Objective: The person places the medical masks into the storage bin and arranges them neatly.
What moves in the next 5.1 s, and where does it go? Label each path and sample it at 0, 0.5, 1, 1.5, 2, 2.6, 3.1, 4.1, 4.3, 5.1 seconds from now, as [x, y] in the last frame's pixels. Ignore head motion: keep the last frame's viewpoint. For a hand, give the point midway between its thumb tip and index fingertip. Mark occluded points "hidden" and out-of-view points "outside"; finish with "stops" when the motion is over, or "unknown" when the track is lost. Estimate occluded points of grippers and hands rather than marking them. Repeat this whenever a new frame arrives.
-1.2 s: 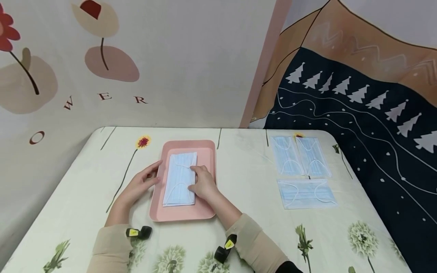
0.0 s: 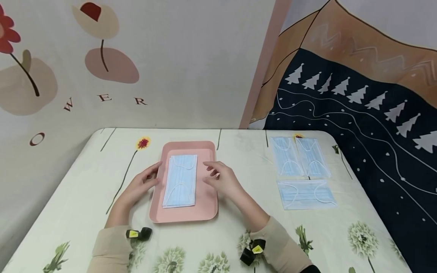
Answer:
light blue medical mask: [287, 157] [287, 157] [287, 157] [287, 157] [287, 157] [288, 157] [288, 157] [288, 155] [287, 154] [283, 149]
right hand: [197, 171] [227, 163] [254, 156] [277, 153] [288, 153] [288, 153] [287, 154] [289, 151] [289, 150] [287, 147]

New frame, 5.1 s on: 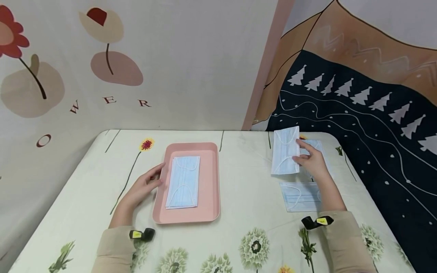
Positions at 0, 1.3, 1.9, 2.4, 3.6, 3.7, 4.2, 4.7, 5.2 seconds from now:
light blue medical mask: [285, 151] [260, 150] [239, 152] [222, 156] [185, 174] [184, 175] [181, 178] stops
right hand: [290, 148] [262, 146] [242, 148] [224, 150] [186, 167] [184, 168] [181, 172] [184, 173] [186, 176]

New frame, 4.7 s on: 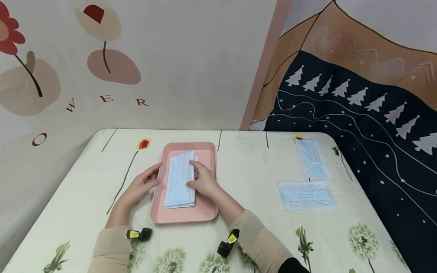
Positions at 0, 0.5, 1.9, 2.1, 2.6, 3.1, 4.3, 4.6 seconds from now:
right hand: [182, 173] [183, 175] [204, 168] [214, 167] [249, 165] [287, 163] [319, 154] [316, 154]

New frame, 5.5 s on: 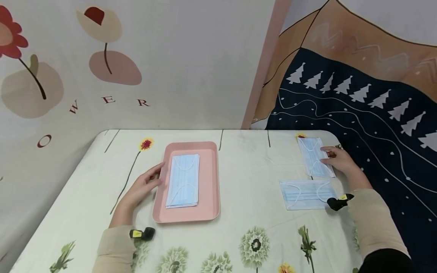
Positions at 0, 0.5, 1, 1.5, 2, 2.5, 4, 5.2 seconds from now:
light blue medical mask: [316, 158] [316, 157] [318, 154] [317, 147] [311, 144] [299, 143] [220, 155] [181, 175]
right hand: [317, 155] [319, 154] [323, 150] [325, 146] [319, 143] [306, 142] [225, 152] [186, 168]

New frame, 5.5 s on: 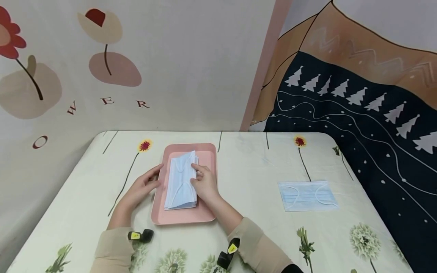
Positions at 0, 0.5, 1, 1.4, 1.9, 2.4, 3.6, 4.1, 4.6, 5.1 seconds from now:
right hand: [185, 172] [186, 175] [187, 177] [186, 178] [184, 178] [188, 179] [255, 176] [280, 176] [293, 177] [295, 180]

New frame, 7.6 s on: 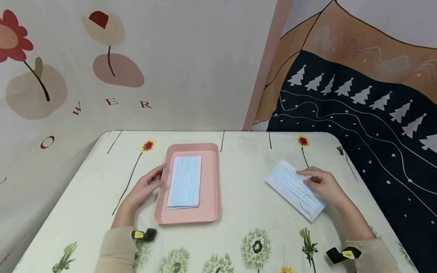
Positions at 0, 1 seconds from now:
light blue medical mask: [296, 190] [268, 183]
right hand: [295, 177] [273, 173]

